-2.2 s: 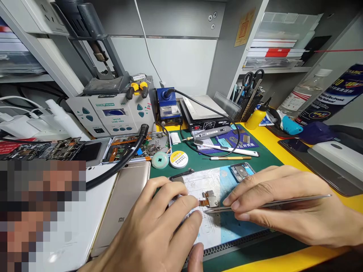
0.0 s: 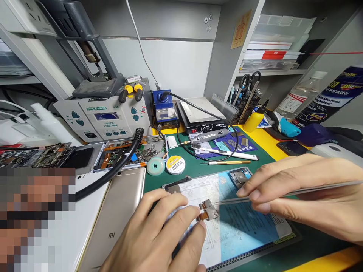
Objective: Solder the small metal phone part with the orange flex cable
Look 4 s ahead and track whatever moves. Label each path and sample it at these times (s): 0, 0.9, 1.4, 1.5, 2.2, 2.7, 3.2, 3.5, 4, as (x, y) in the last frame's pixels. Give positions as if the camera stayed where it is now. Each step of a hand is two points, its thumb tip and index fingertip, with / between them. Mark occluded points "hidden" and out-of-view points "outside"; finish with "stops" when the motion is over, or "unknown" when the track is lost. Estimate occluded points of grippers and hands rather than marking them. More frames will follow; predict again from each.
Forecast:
metal tweezers: (289, 193) (286, 195) (285, 191) (282, 193) (275, 199) (274, 198) (274, 196) (273, 188) (255, 188)
left hand: (199, 247)/(203, 230) (199, 251)/(200, 230) (202, 247)/(201, 229) (200, 249)/(200, 230) (203, 250)/(201, 231) (203, 251)/(201, 231) (204, 249)/(202, 230) (197, 242)/(201, 232) (195, 234)/(201, 236)
right hand: (255, 218)/(249, 209) (255, 221)/(243, 210) (252, 219)/(244, 206) (252, 221)/(243, 207) (249, 231)/(236, 215) (244, 223)/(236, 214) (242, 219)/(235, 212) (238, 206)/(235, 202) (227, 203)/(225, 199)

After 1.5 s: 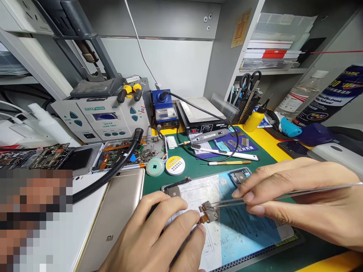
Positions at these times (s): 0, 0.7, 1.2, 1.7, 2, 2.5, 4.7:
metal tweezers: (285, 195) (277, 202) (276, 201) (277, 198) (276, 190) (257, 190) (282, 192)
left hand: (201, 253)/(200, 233) (204, 254)/(202, 233) (204, 255)/(201, 233) (205, 253)/(202, 232) (197, 245)/(201, 234) (195, 237)/(201, 239) unknown
right hand: (253, 224)/(244, 210) (250, 235)/(238, 218) (246, 226)/(237, 217) (244, 222)/(236, 214) (239, 209)/(236, 204) (228, 205)/(226, 201) (256, 216)/(252, 207)

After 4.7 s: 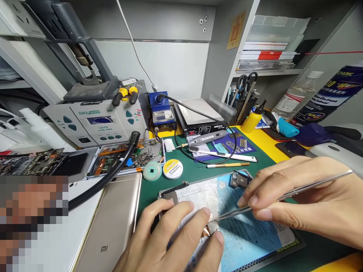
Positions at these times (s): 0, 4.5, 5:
metal tweezers: (281, 197) (285, 205) (289, 204)
right hand: (255, 222)/(251, 214) (258, 234)/(251, 221) (262, 229)/(255, 221)

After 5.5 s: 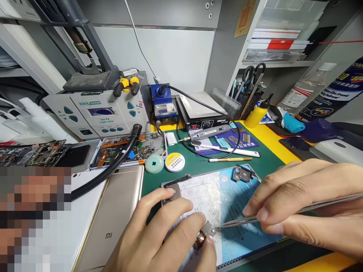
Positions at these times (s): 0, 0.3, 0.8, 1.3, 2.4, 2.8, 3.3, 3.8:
metal tweezers: (292, 212) (291, 217) (291, 217) (292, 217) (293, 212) (289, 223) stops
left hand: (200, 232)/(207, 242) (204, 232)/(207, 244) (205, 230)/(210, 228) (201, 226)/(209, 225) (172, 235)/(193, 244) (192, 244)/(201, 251) (190, 237)/(196, 255) unknown
right hand: (265, 235)/(260, 231) (266, 241)/(259, 240) (266, 245)/(257, 241) (269, 246)/(260, 242) (264, 242)/(254, 229) (258, 247)/(248, 247) stops

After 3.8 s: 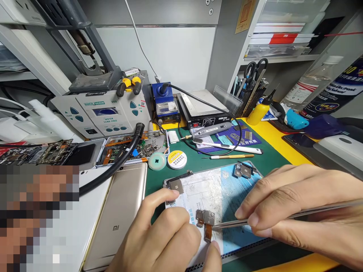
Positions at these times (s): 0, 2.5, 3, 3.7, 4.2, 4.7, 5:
metal tweezers: (289, 216) (282, 183) (282, 183) (279, 184) (280, 185) (305, 189) (316, 231)
right hand: (259, 238)/(249, 237) (241, 203)/(239, 194) (232, 207)/(226, 185) (242, 201)/(240, 198) (242, 202)/(239, 197) (254, 200)/(254, 198) (268, 230)/(275, 233)

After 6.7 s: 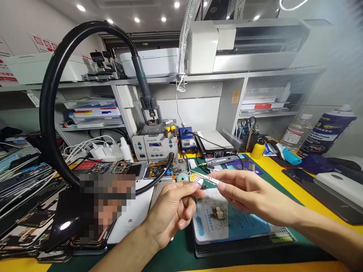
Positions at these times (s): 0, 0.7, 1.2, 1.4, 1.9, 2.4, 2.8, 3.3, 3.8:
metal tweezers: (224, 184) (228, 191) (230, 196) (230, 196) (229, 199) (229, 199) (230, 198) (232, 203) (234, 212)
left hand: (199, 182)/(201, 193) (203, 185)/(209, 196) (206, 196)/(216, 196) (207, 196)/(216, 197) (206, 196)/(215, 199) (207, 195)/(215, 197) (210, 193)/(215, 203) (213, 202)/(218, 202) (210, 211)/(223, 204)
right hand: (215, 185)/(206, 184) (222, 191)/(211, 189) (224, 197)/(213, 192) (225, 198)/(214, 192) (232, 201)/(215, 195) (233, 202)/(215, 196) (227, 199)/(216, 199) (228, 205)/(217, 201) (235, 213)/(221, 211)

